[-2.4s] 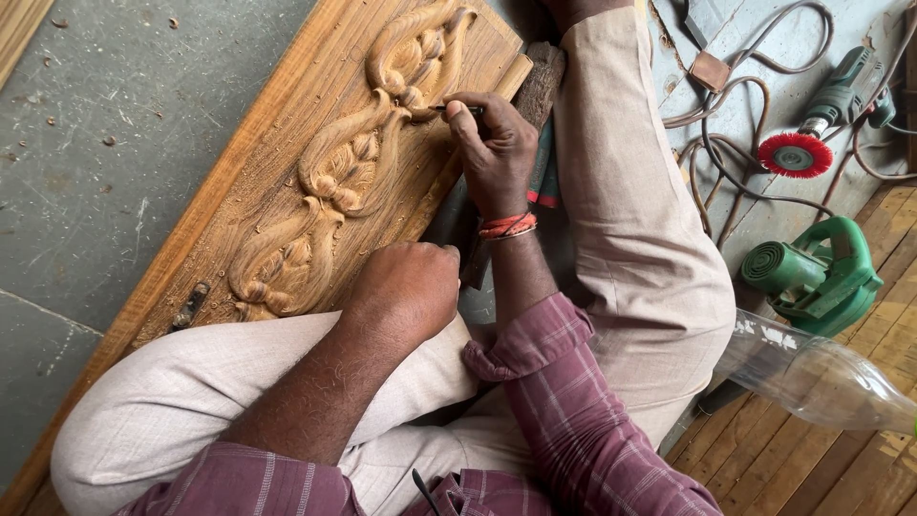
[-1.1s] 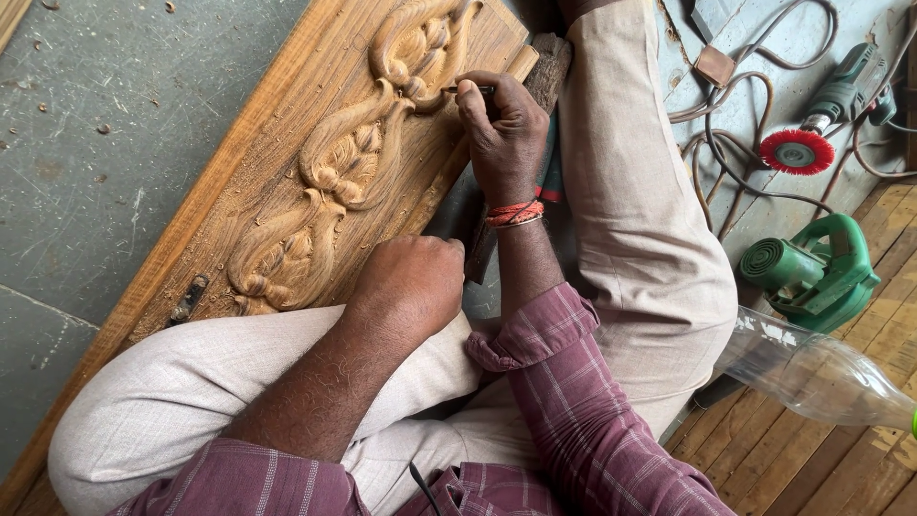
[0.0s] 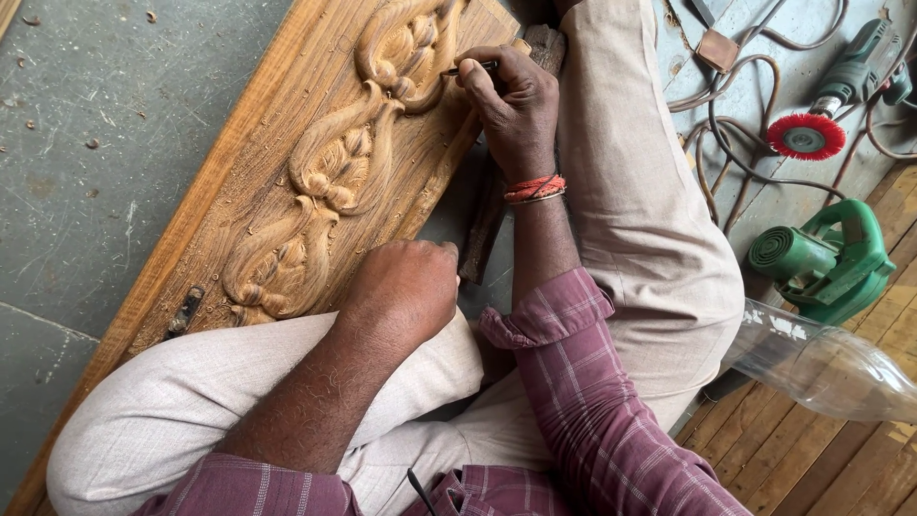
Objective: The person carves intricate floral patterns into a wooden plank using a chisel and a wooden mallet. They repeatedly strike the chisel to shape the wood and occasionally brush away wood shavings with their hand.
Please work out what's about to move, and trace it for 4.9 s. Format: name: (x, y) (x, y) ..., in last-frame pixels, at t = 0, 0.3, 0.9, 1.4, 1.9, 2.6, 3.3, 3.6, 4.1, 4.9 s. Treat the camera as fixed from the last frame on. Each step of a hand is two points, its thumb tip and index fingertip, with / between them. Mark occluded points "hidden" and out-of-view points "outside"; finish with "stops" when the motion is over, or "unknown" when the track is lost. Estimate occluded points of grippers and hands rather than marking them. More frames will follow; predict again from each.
short metal carving chisel: (470, 67) (474, 61) (478, 54) (484, 44) (454, 59) (426, 82) (454, 39) (444, 55) (454, 64) hidden
left hand: (449, 278)/(434, 275) (451, 278)/(435, 275) (454, 281)/(437, 276) (457, 282)/(436, 278) (454, 282)/(438, 280) (455, 280)/(439, 278) (448, 282)/(440, 278) (448, 281)/(439, 276) (437, 288)/(437, 291) (336, 244)/(333, 197)
right hand: (468, 62)/(464, 63) (470, 57)/(468, 55) (475, 50)/(472, 44) (476, 46)/(474, 34) (445, 56)/(444, 50) (419, 77)/(419, 71) (447, 40)/(449, 27) (444, 50)/(441, 44) (451, 63)/(444, 61) (504, 178)/(495, 147)

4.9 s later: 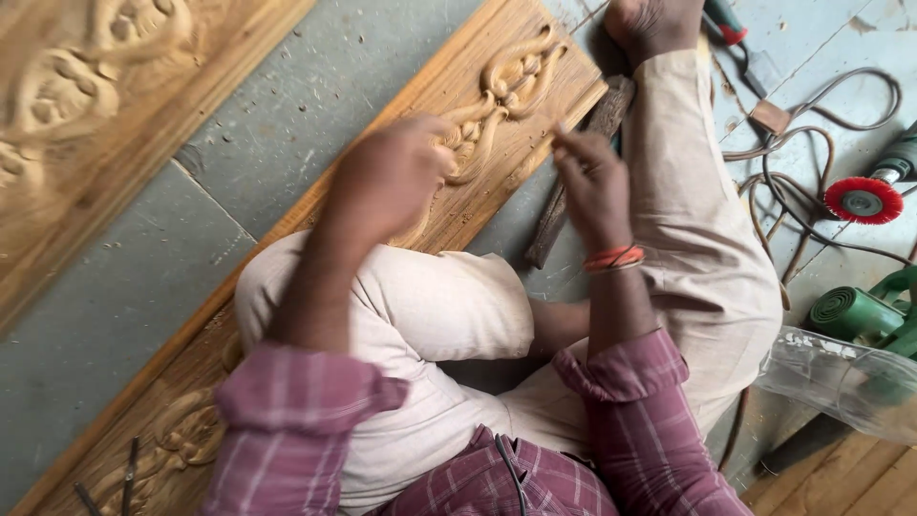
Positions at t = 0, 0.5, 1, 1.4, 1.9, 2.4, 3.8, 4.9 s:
dark wooden stick mallet: (580, 169) (580, 169) (580, 169) (580, 169) (590, 149) (662, 127) (636, 113) (616, 123)
long metal carving chisel: (130, 473) (130, 473) (130, 473) (130, 473) (114, 340) (475, 71) (492, 85) (486, 98)
left hand: (437, 156)/(439, 130) (92, 401)/(70, 379) outside/(50, 499) (168, 477)/(152, 470) (105, 312)/(43, 313) (489, 101)/(487, 71) (487, 97)/(493, 86) (483, 109)/(491, 93)
right hand: (551, 153)/(546, 130) (490, 213)/(475, 203) unknown

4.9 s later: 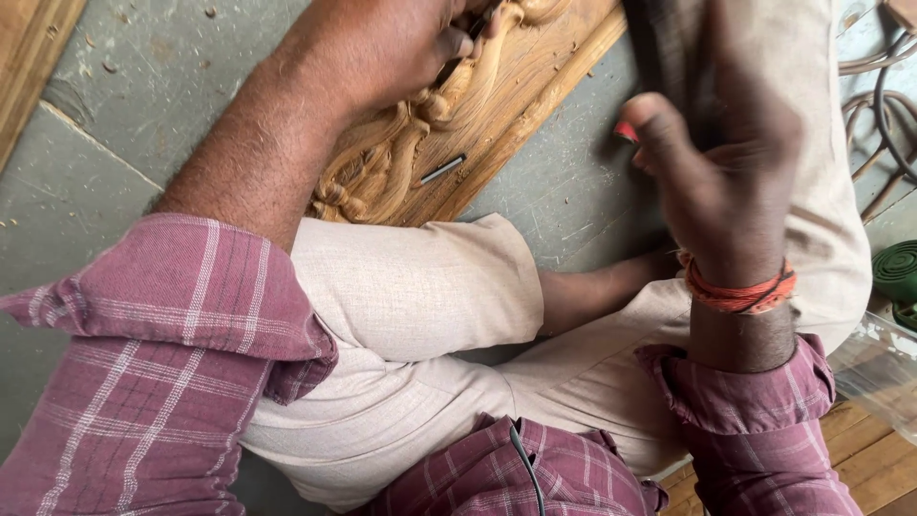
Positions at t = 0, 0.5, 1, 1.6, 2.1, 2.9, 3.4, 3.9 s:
dark wooden stick mallet: (671, 50) (633, 58) (667, 55) (628, 58) (722, 78) (577, 97) (406, 183) hidden
long metal carving chisel: (476, 23) (481, 24) (480, 31) (478, 40) (413, 26) (389, 110) hidden hidden
right hand: (624, 107)/outside (601, 121)/(687, 12) (627, 111)/(708, 11) (598, 134)/(682, 28) (704, 119)/(771, 20) (592, 230)/(683, 88) (540, 173)/(502, 135) unknown

